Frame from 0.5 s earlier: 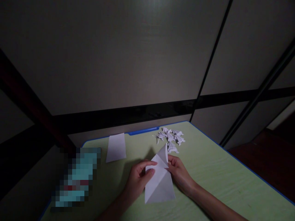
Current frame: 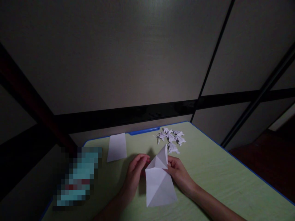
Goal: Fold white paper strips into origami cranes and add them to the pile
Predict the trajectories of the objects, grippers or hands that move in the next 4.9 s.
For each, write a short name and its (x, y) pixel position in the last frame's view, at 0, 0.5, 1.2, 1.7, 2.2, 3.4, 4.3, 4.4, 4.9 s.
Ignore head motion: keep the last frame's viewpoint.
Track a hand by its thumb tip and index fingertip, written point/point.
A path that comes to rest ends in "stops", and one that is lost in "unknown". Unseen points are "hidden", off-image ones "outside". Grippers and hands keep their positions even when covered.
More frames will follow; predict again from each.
creased white paper: (160, 179) (159, 183) (160, 185) (159, 188) (158, 191) (161, 190) (158, 186) (159, 187) (161, 191)
left hand: (147, 157)/(150, 159) (155, 165)/(154, 168) (156, 166)/(155, 171) (155, 168)/(154, 174) (156, 171)/(154, 169) (157, 171)/(159, 163) (153, 169)/(161, 163) (153, 169)/(161, 164) (154, 176)/(162, 166)
right hand: (160, 166)/(157, 167) (159, 170)/(155, 172) (161, 164)/(158, 176) (158, 170)/(158, 176) (156, 172)/(157, 177) (160, 167)/(162, 168) (169, 170)/(161, 165) (168, 164)/(162, 164) (162, 170)/(162, 172)

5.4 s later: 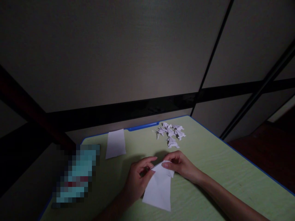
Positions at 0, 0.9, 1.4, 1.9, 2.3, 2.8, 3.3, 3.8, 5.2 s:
creased white paper: (159, 185) (161, 187) (161, 184) (161, 183) (164, 188) (167, 190) (164, 191) (160, 185) (161, 191)
left hand: (155, 171)/(157, 159) (155, 167)/(158, 168) (155, 166)/(153, 176) (153, 161)/(149, 171) (157, 167)/(153, 177) (158, 170)/(158, 176) (156, 166)/(157, 168) (152, 161)/(153, 164) (157, 167)/(157, 167)
right hand: (163, 165)/(163, 169) (159, 169)/(161, 171) (159, 166)/(161, 166) (170, 157)/(163, 154) (162, 167)/(160, 166) (164, 170)/(165, 173) (162, 171)/(157, 173) (162, 174)/(153, 169) (157, 168)/(162, 170)

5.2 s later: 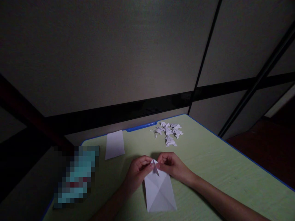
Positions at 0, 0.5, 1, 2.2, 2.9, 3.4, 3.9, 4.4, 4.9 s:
creased white paper: (159, 188) (155, 188) (157, 186) (166, 183) (161, 178) (160, 162) (158, 155) (160, 160) (158, 162)
left hand: (155, 165)/(155, 165) (156, 166)/(153, 165) (154, 163)/(154, 168) (158, 166)/(153, 174) (153, 162)/(147, 170) (158, 167)/(157, 168) (159, 164)/(157, 158) (156, 165)/(157, 155) (152, 162)/(155, 157)
right hand: (154, 165)/(160, 168) (155, 168)/(160, 171) (156, 164)/(160, 168) (158, 157)/(161, 163) (156, 162)/(158, 154) (163, 152)/(168, 140) (157, 159)/(158, 161) (156, 162)/(156, 160) (158, 163)/(156, 159)

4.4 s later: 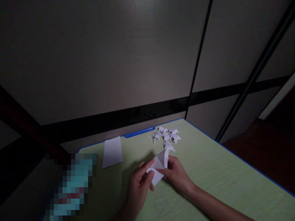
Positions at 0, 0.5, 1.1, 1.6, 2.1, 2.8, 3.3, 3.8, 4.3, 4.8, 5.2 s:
creased white paper: (158, 167) (156, 169) (157, 175) (158, 174) (158, 172) (158, 174) (157, 177) (155, 173) (156, 168) (153, 176) (153, 175)
left hand: (154, 172)/(155, 161) (150, 169)/(154, 164) (154, 177)/(151, 166) (147, 169)/(150, 166) (148, 166)/(149, 170) (150, 168)/(153, 164) (149, 172)/(157, 167) (146, 172)/(156, 167) (148, 173)/(156, 173) (150, 164)/(151, 171) (149, 164)/(151, 169)
right hand: (155, 169)/(155, 167) (156, 170)/(155, 165) (154, 168)/(156, 172) (155, 167)/(156, 170) (156, 164)/(158, 168) (156, 164)/(158, 169) (153, 175)/(154, 170) (151, 177)/(157, 166) (157, 166)/(154, 155) (154, 176)/(148, 163) (156, 171)/(153, 162)

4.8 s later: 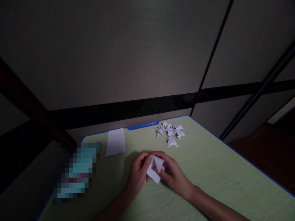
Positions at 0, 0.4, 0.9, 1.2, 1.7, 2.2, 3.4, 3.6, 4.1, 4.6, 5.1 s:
creased white paper: (156, 168) (156, 167) (156, 168) (157, 168) (156, 170) (158, 169) (161, 163) (161, 163) (160, 167) (159, 167) (163, 175)
left hand: (153, 157)/(153, 163) (152, 157)/(153, 161) (153, 158)/(153, 165) (154, 158)/(155, 162) (153, 158)/(154, 160) (155, 161)/(154, 159) (157, 160)/(158, 165) (157, 160)/(158, 165) (156, 161)/(155, 168) (158, 162)/(157, 170) (162, 167)/(159, 177)
right hand: (156, 168)/(151, 155) (159, 163)/(156, 154) (161, 166)/(157, 161) (162, 165)/(156, 163) (161, 166)/(154, 166) (161, 164)/(158, 160) (161, 153)/(162, 160) (161, 154)/(162, 161) (160, 157)/(164, 163) (158, 161)/(162, 163) (157, 164)/(160, 167)

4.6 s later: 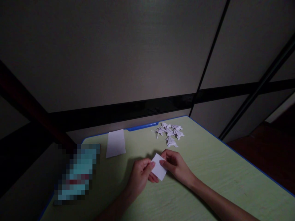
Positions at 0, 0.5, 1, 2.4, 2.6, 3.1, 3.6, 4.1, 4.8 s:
creased white paper: (159, 167) (163, 175) (163, 173) (157, 164) (158, 165) (162, 165) (161, 173) (156, 182) (158, 161)
left hand: (158, 162)/(158, 170) (162, 167)/(159, 177) (160, 167)/(161, 175) (151, 158)/(153, 165) (151, 159)/(150, 168) (155, 163)/(151, 173) unknown
right hand: (159, 161)/(162, 164) (157, 164)/(160, 167) (158, 161)/(162, 168) (160, 157)/(167, 166) (162, 157)/(167, 167) (165, 153)/(168, 162) (163, 160)/(169, 168) (159, 166)/(165, 174) (163, 154)/(168, 163)

